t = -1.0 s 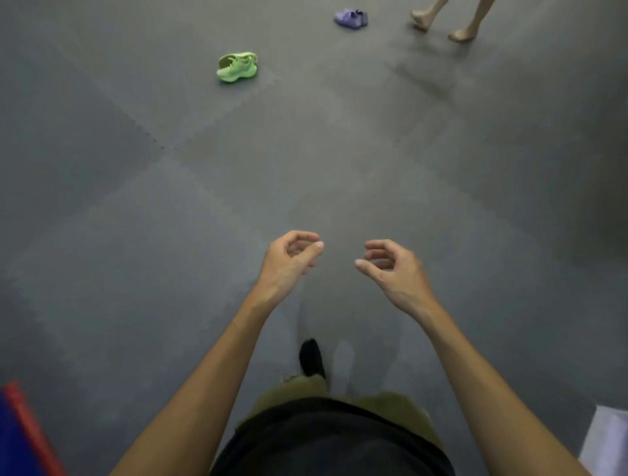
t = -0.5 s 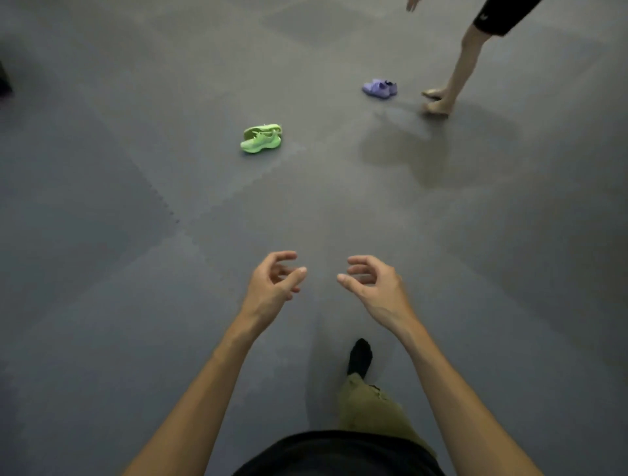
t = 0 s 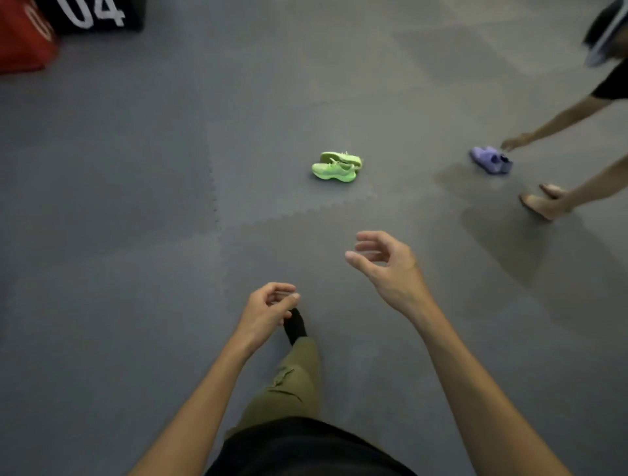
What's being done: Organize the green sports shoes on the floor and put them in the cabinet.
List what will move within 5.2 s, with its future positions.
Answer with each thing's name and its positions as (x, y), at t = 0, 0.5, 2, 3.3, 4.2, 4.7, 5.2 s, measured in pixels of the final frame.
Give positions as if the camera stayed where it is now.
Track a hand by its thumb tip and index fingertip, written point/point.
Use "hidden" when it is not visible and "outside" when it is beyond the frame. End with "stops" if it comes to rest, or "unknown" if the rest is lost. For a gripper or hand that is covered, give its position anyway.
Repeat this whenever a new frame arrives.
neon green sports shoe: (334, 172) (334, 172) (334, 172) (324, 151) (330, 170) (338, 173) (334, 146)
neon green sports shoe: (341, 159) (341, 159) (341, 159) (341, 159) (328, 196) (330, 192) (332, 175)
left hand: (296, 293)/(296, 290) (351, 104)/(350, 105) (339, 134)/(337, 138) (337, 146)/(332, 157) (338, 180)/(332, 186) (337, 181)/(328, 181) (328, 155)/(324, 161)
right hand: (348, 255)/(356, 241) (367, 139)/(373, 138) (349, 147)/(346, 146) (338, 150)/(329, 144) (347, 177)/(336, 174) (349, 185)/(344, 186) (337, 149)/(332, 155)

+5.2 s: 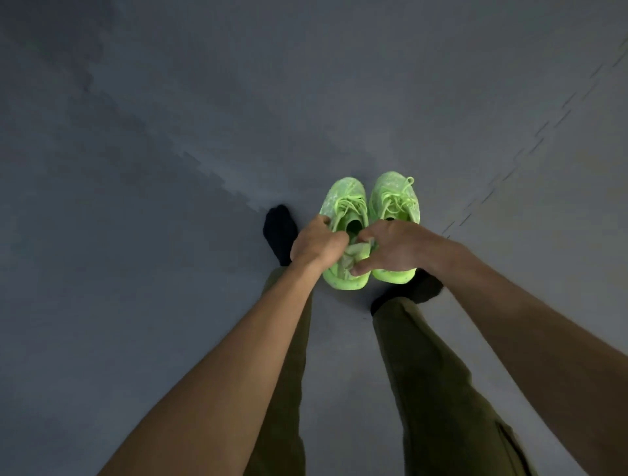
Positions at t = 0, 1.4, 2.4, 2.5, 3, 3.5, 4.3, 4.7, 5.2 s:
neon green sports shoe: (394, 218) hidden hidden hidden hidden hidden outside outside outside
neon green sports shoe: (345, 228) hidden hidden hidden hidden hidden outside outside outside

